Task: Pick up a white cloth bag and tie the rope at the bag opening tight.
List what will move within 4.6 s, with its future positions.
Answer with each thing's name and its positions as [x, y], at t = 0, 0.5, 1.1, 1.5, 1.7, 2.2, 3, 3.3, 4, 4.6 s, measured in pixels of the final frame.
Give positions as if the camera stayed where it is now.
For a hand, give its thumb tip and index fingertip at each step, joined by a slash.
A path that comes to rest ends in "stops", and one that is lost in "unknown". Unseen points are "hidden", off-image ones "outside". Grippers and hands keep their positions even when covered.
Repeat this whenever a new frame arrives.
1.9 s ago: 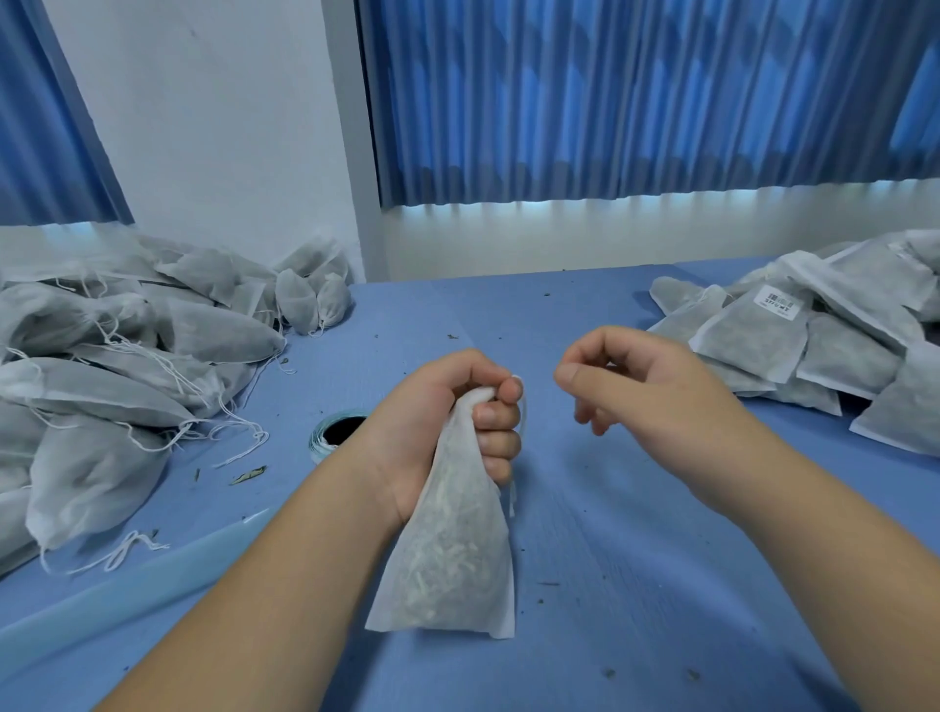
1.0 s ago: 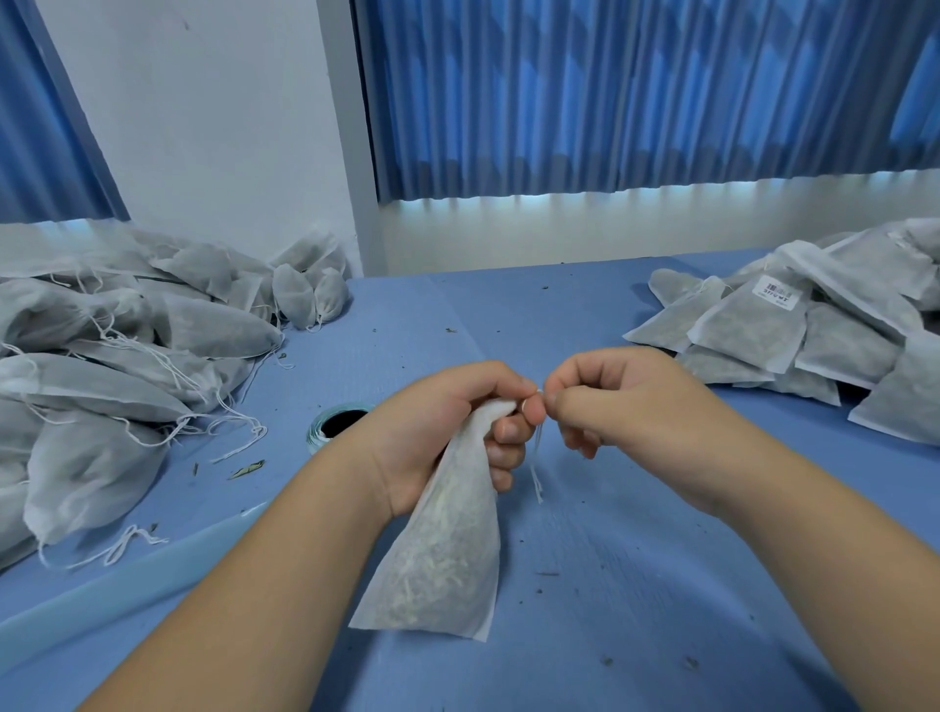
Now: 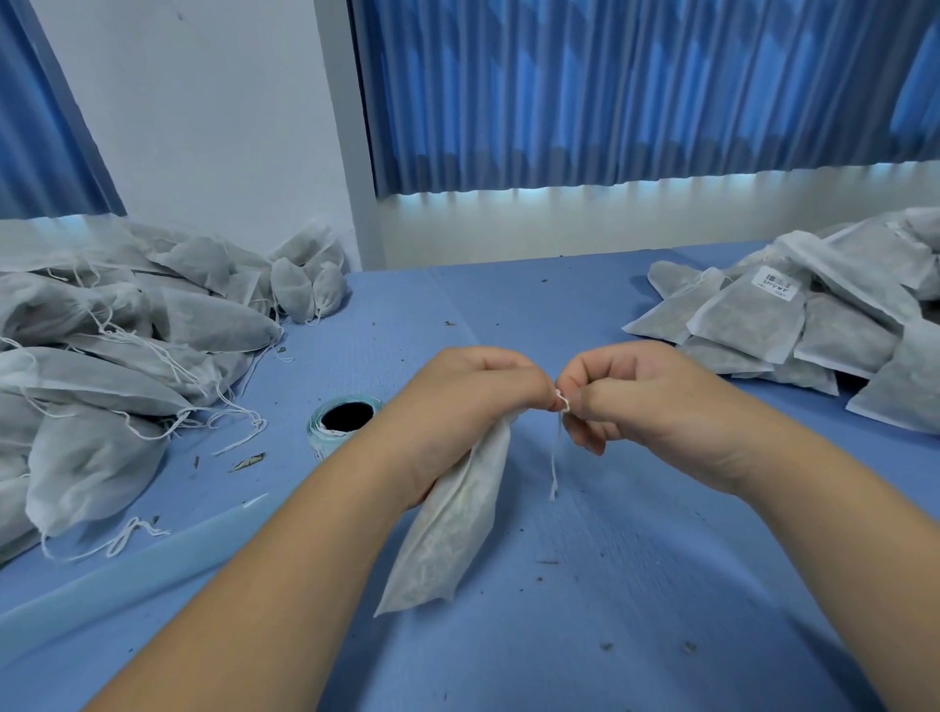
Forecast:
white cloth drawstring bag: [448, 526] [466, 514] [479, 507] [484, 511] [484, 513] [486, 516] [486, 514] [491, 507] stops
left hand: [562, 400]/[539, 416] [563, 384]/[566, 395] [548, 371]/[537, 395] [538, 366]/[542, 387] [532, 362]/[536, 385] [531, 366]/[545, 382] [529, 365]/[543, 382] [535, 374]/[542, 399] [538, 381]/[526, 401] [533, 373]/[537, 395]
right hand: [559, 403]/[557, 423] [569, 396]/[569, 420] [549, 393]/[552, 400] [540, 375]/[547, 391] [545, 367]/[546, 378] [564, 383]/[536, 362] [549, 389]/[543, 405] [546, 391]/[542, 406] [552, 381]/[554, 392] [540, 378]/[546, 398]

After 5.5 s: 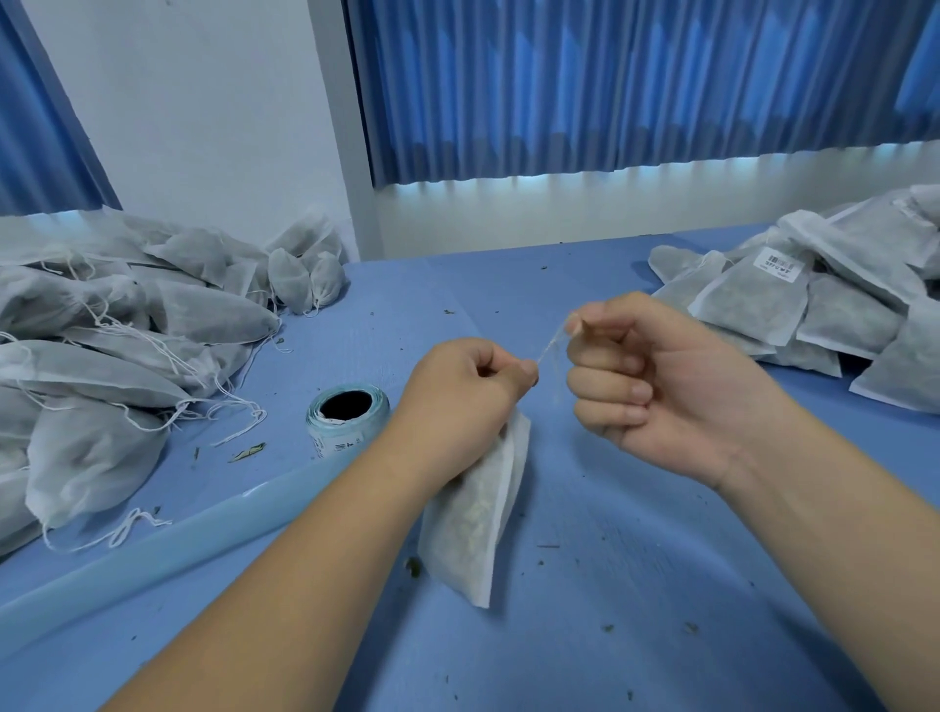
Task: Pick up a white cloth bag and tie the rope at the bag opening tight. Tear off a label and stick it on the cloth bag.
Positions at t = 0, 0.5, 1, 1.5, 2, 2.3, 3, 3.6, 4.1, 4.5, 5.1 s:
white cloth drawstring bag: [476, 502] [463, 499] [467, 499] [515, 460] [517, 432] [487, 420] [277, 566] [228, 590] [235, 590] [225, 591] [243, 560]
label roll with blue backing strip: [347, 420] [347, 420] [347, 420] [347, 420] [347, 420] [347, 420] [341, 427] [368, 420] stops
white barcode label: hidden hidden hidden hidden hidden hidden hidden hidden hidden [362, 485] [357, 363]
left hand: [529, 361]/[523, 387] [512, 348]/[509, 374] [545, 382]/[527, 424] [541, 395]/[510, 417] [520, 371]/[526, 393] [497, 372]/[494, 392] [233, 501]/[228, 528] [179, 515]/[135, 564] [194, 517]/[142, 566] [171, 512]/[124, 566] [232, 475]/[221, 487]
right hand: [576, 328]/[580, 343] [575, 304]/[575, 343] [616, 309]/[652, 321] [587, 309]/[611, 318] [530, 397]/[503, 392] [514, 392]/[486, 380] [355, 443]/[342, 392] [353, 468]/[312, 404] [338, 474]/[331, 493] [392, 475]/[367, 452] [379, 396]/[348, 344]

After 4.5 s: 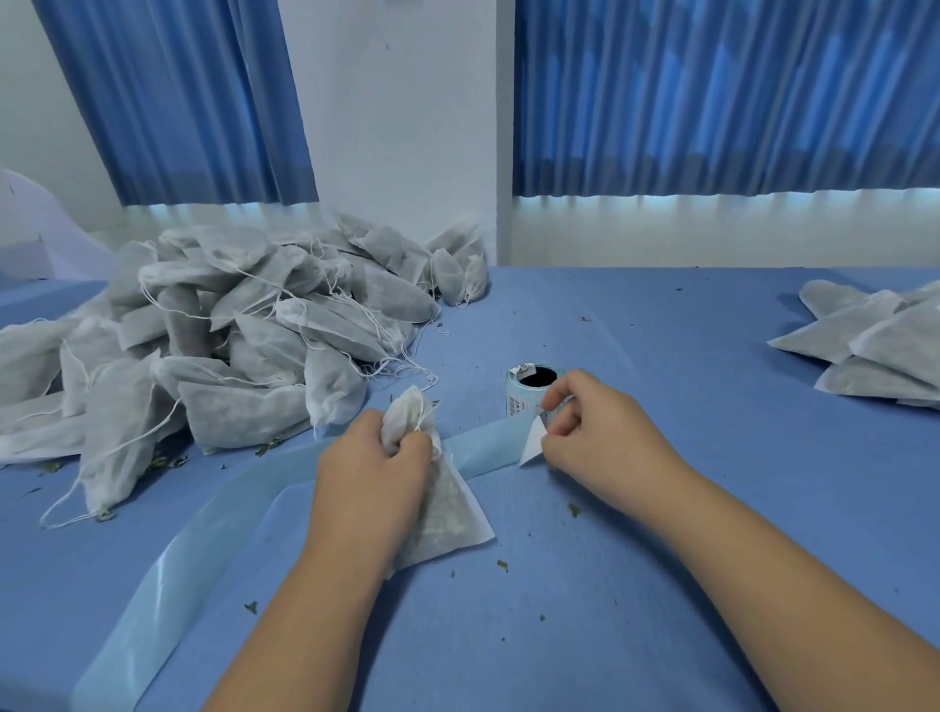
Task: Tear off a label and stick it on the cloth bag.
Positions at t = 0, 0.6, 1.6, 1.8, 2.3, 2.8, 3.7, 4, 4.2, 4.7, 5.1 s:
white cloth drawstring bag: [438, 492] [480, 462] [673, 455] [666, 454] [645, 442] [648, 438] [674, 452] [666, 426] [697, 395] outside hidden
white barcode label: [535, 440] [586, 338] [691, 338] [684, 353] [657, 389] [667, 397] [677, 409] [662, 384] [693, 355] outside hidden
left hand: [405, 430]/[384, 456] [476, 404]/[473, 409] [670, 430]/[687, 415] [668, 430]/[694, 409] [650, 412]/[688, 395] [669, 380]/[660, 385] [667, 384]/[685, 405] [647, 369]/[667, 379] [676, 345]/[703, 356] outside outside
right hand: [556, 439]/[544, 415] [601, 363]/[578, 324] [706, 352]/[704, 338] [715, 361]/[696, 357] [693, 398]/[659, 399] [656, 402]/[676, 388] [674, 402]/[682, 411] [685, 399]/[680, 386] [716, 405]/[701, 386] outside outside

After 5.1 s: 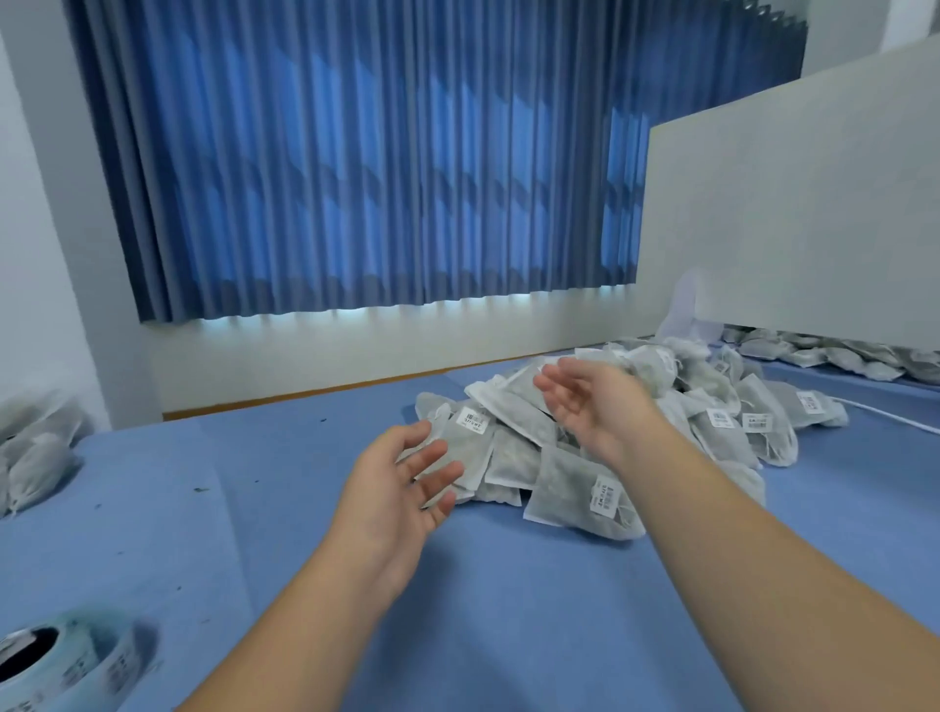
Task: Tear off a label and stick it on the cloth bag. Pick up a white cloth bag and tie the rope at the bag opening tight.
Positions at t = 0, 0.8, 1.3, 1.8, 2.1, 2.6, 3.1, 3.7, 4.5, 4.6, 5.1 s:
white cloth drawstring bag: outside outside outside outside outside outside [153, 608] outside outside outside outside
label roll with blue backing strip: [37, 668] [24, 673] [18, 661] outside outside outside stops
left hand: [432, 431]/[441, 428] outside outside outside outside outside [133, 622]/[149, 579] [143, 675]/[164, 700] [120, 672]/outside [87, 676]/outside [75, 670]/outside
right hand: [555, 371]/[548, 372] [128, 644]/[40, 620] [33, 692]/outside outside outside outside [142, 628]/[111, 671] [164, 610]/[169, 639] [152, 625]/[129, 668] [123, 652]/[95, 695] [110, 665]/[101, 696]

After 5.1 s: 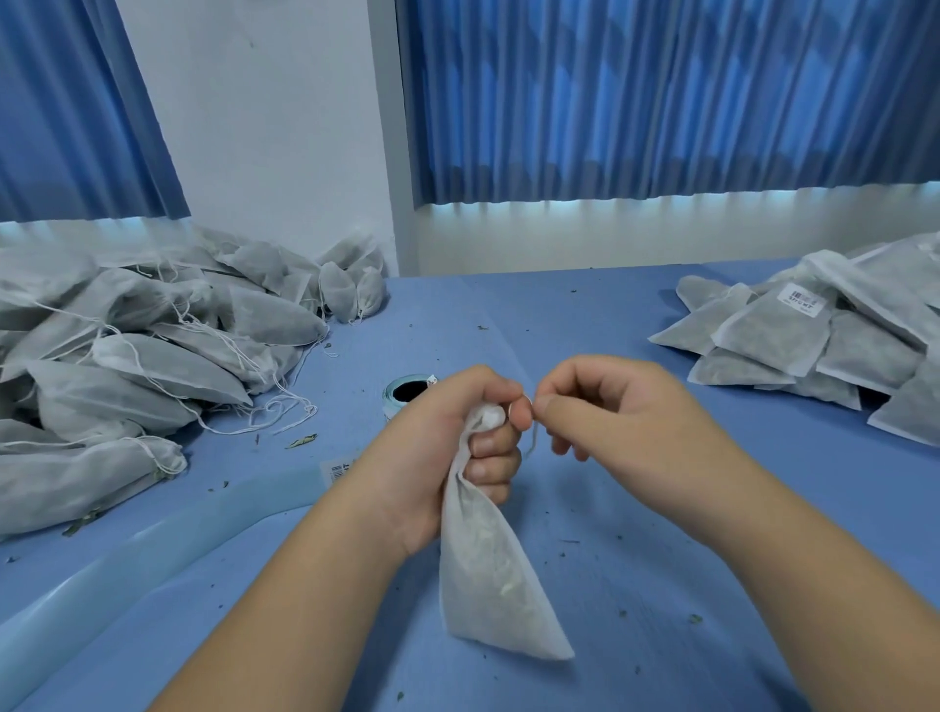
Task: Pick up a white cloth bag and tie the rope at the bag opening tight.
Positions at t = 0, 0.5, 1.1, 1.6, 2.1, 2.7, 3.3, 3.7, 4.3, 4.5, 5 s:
white cloth drawstring bag: [489, 561] [480, 571] [481, 544] [481, 534] [480, 533] [478, 534] [479, 556] stops
left hand: [524, 398]/[518, 427] [540, 415]/[537, 450] [532, 402]/[534, 417] [526, 397]/[533, 419] [529, 388]/[542, 406] [528, 385]/[534, 419] [546, 388]/[546, 422] [542, 399]/[543, 426] [527, 399]/[527, 418] [530, 401]/[530, 425] [535, 393]/[523, 419]
right hand: [532, 408]/[534, 427] [543, 427]/[547, 442] [533, 407]/[546, 402] [535, 414]/[531, 414] [538, 416]/[536, 426] [545, 404]/[539, 421] [541, 410]/[542, 424] [543, 405]/[546, 421] [542, 408]/[545, 427] [547, 403]/[550, 422] [533, 405]/[536, 413]

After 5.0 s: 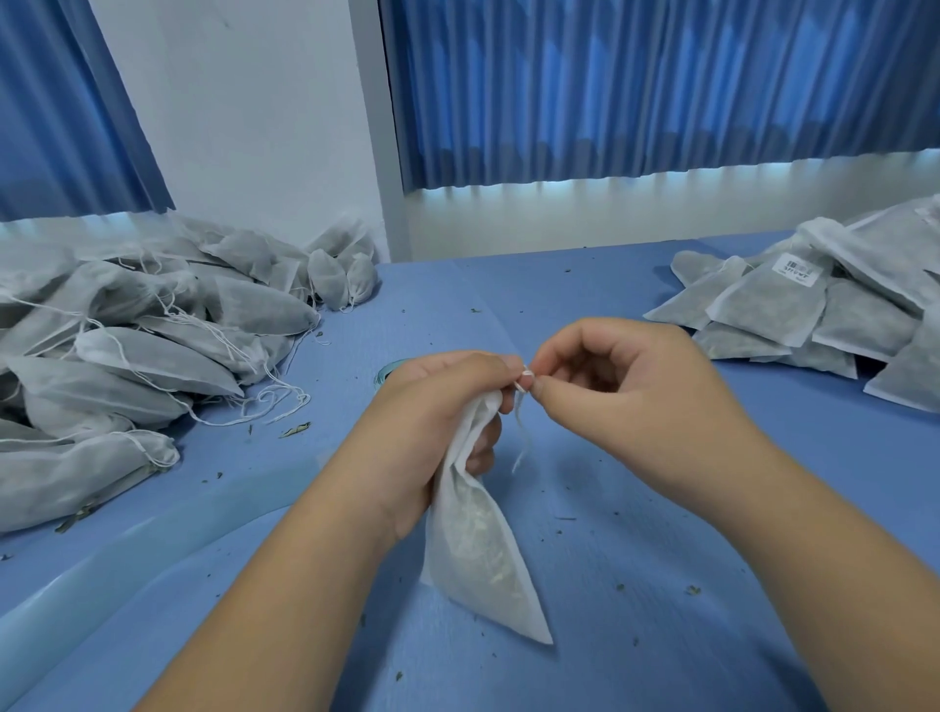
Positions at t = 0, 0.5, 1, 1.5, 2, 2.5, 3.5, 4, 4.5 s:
white cloth drawstring bag: [476, 540] [474, 535] [465, 548] [452, 512] [496, 533] [523, 483] [483, 450] [294, 517] [293, 542]
left hand: [525, 370]/[514, 397] [536, 376]/[519, 412] [543, 389]/[520, 428] [488, 362]/[474, 399] [582, 424]/[579, 436] [545, 419]/[511, 445] [489, 420]/[498, 410] [270, 477]/[246, 505] [242, 491]/[233, 517]
right hand: [524, 383]/[527, 390] [525, 390]/[542, 413] [553, 356]/[565, 363] [568, 365]/[559, 396] [644, 309]/[671, 323] [553, 350]/[577, 348] [523, 435]/[479, 423] [434, 457]/[406, 434] [338, 479]/[307, 453]

